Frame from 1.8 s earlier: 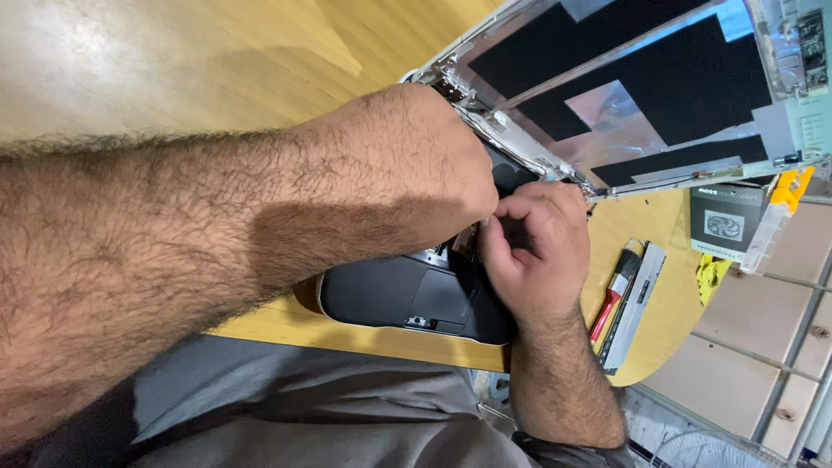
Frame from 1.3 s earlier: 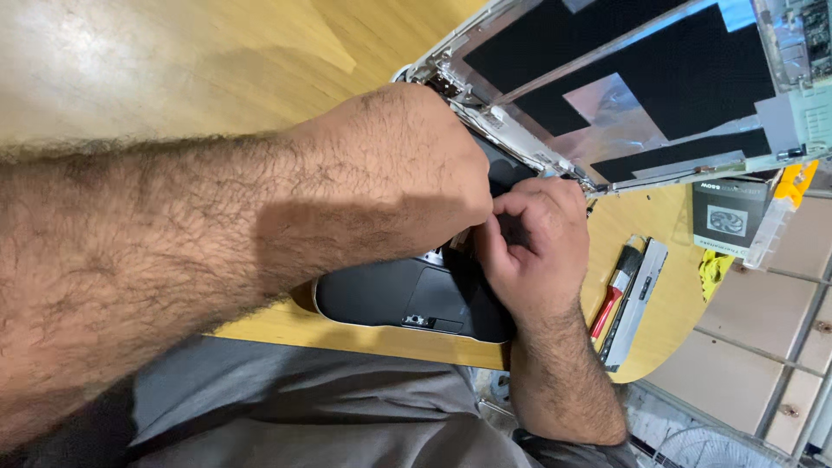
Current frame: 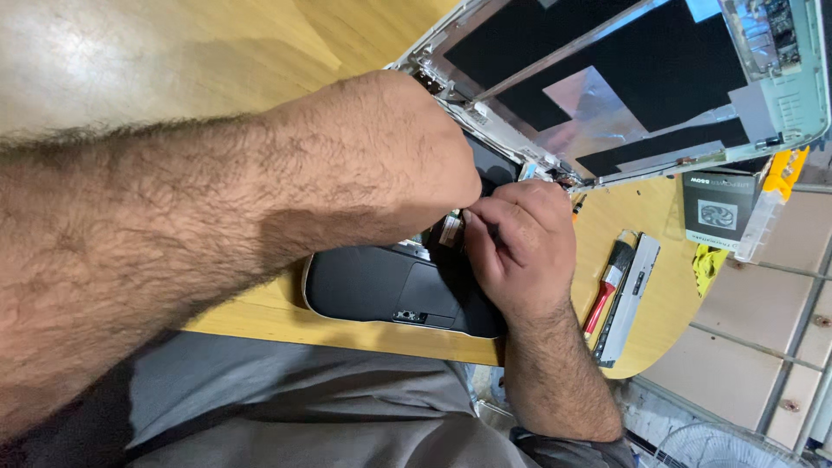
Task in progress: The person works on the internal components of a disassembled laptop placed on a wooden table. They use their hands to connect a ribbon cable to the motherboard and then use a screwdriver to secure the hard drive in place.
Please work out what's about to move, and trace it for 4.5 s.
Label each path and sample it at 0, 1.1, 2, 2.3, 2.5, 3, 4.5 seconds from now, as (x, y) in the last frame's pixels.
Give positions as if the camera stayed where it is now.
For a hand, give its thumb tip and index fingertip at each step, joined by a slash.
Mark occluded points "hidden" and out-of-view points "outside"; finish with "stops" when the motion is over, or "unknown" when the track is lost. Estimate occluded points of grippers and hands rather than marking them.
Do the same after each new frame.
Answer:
left hand: (400, 182)/(389, 214) (453, 217)/(419, 214) (423, 224)/(419, 214) (424, 212)/(417, 216) (421, 205)/(412, 217) (425, 204)/(421, 214) (426, 224)/(435, 206)
right hand: (472, 216)/(470, 215) (479, 217)/(478, 216) (497, 214)/(493, 220) (489, 211)/(483, 217) (491, 209)/(481, 215) (488, 211)/(487, 211) (568, 231)/(560, 222)

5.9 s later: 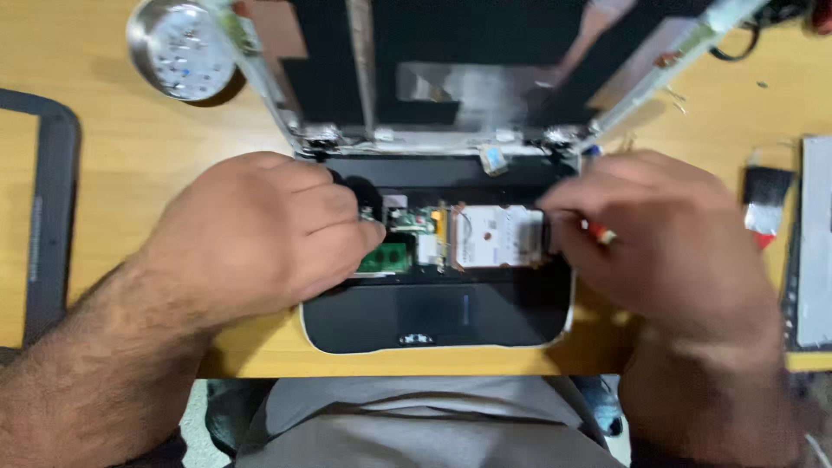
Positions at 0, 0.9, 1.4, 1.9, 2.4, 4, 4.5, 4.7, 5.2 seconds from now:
orange and red screwdriver: (601, 231) (650, 224) outside outside (707, 192) (691, 174) (686, 177) (684, 178) (678, 182)
round metal screw dish: (183, 49) (183, 49) (183, 49) (200, 65) (186, 102) (229, 189) stops
left hand: (370, 232)/(355, 241) (209, 79)/(184, 45) (141, 56)/outside (249, 173)/outside (213, 181)/(163, 5) (171, 150)/(169, 136) (194, 190)/(206, 183) (209, 186)/(239, 180) (217, 181)/(239, 178)
right hand: (567, 214)/(552, 224) (642, 237)/(630, 238) outside outside (731, 202)/(725, 185) (697, 173)/(700, 174) unknown

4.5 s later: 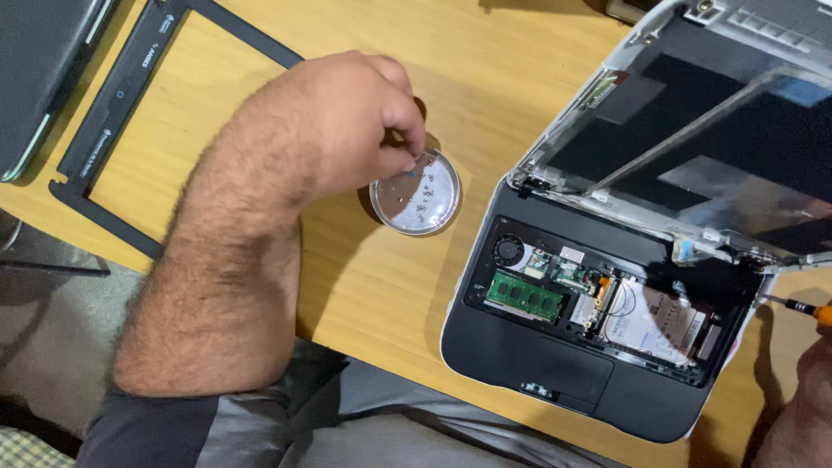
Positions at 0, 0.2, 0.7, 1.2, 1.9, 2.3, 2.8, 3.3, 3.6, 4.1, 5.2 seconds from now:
orange and red screwdriver: (814, 308) (814, 308) (811, 310) outside outside outside outside outside outside (799, 412) outside
tiny screw: hidden hidden hidden hidden hidden hidden hidden (682, 328) (665, 335) (654, 341) hidden
left hand: (397, 166)/(408, 163) (405, 166)/(426, 168) (407, 163)/(422, 167) (451, 154)/(425, 147) (476, 162)/(442, 158) (456, 161)/(441, 153) (504, 207)/(501, 204) (674, 326)/(669, 325) (662, 333)/(657, 329) (648, 344)/(641, 342) (696, 362)/(691, 361)

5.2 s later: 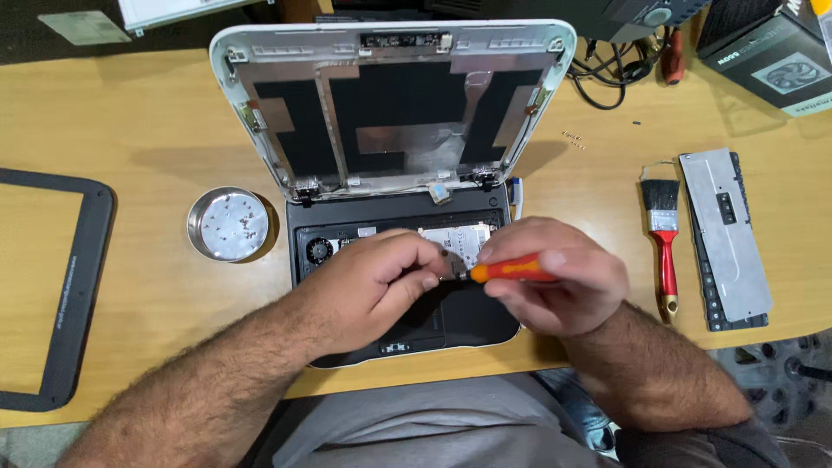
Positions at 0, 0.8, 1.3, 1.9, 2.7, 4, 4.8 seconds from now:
orange and red screwdriver: (512, 269) (537, 208) (525, 213) (523, 214) (512, 218) (517, 221) (511, 213)
left hand: (439, 280)/(442, 280) (434, 341)/(457, 272) (435, 338)/(453, 274) (435, 341)/(453, 275) (436, 342)/(454, 273) (439, 337)/(451, 272) (442, 338)/(439, 274)
right hand: (492, 296)/(538, 265) (515, 222)/(550, 189) (505, 226)/(529, 198) (504, 226)/(526, 199) (516, 230)/(522, 217) (513, 241)/(538, 218) (547, 220)/(537, 203)

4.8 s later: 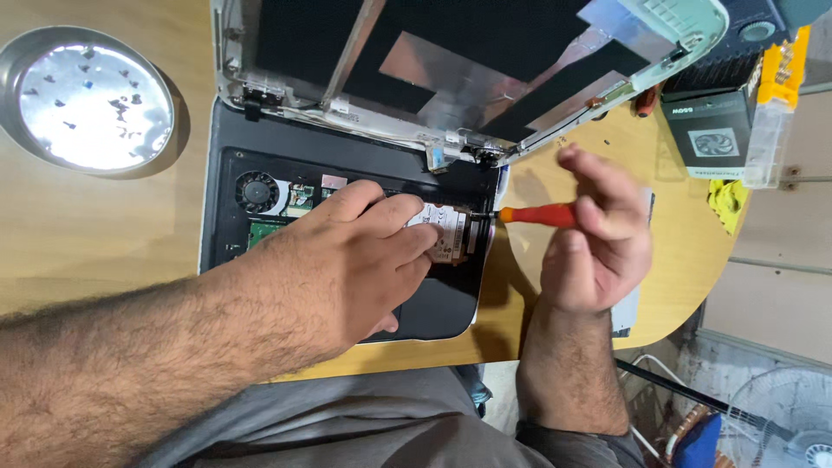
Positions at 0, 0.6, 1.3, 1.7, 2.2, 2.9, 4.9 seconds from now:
left hand: (400, 333)/(415, 257) (377, 336)/(389, 280) (386, 333)/(399, 270) (385, 332)/(402, 268) (380, 329)/(411, 271) (380, 328)/(412, 267) outside
right hand: (579, 236)/(578, 214) (560, 239)/(573, 218) (551, 225)/(576, 211) (526, 236)/(574, 220) (550, 229)/(576, 213) (526, 223)/(577, 201) unknown

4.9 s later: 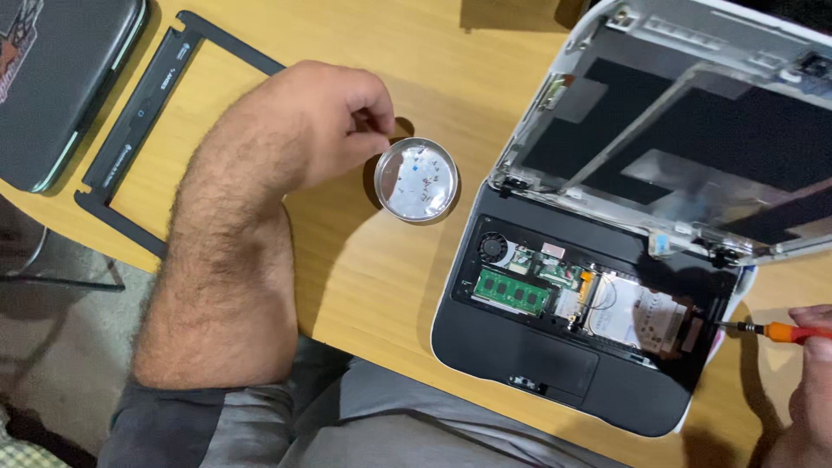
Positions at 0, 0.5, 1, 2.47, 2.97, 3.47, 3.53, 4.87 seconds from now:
round metal screw dish: (417, 179) (425, 190) (426, 191) (432, 193) stops
left hand: (371, 149)/(385, 142) (393, 157)/(413, 159) (398, 159)/(404, 150) (384, 150)/(396, 147) (396, 174)/(410, 172) (427, 178)/(441, 183) (436, 185)/(448, 187) (461, 187)/(463, 178)

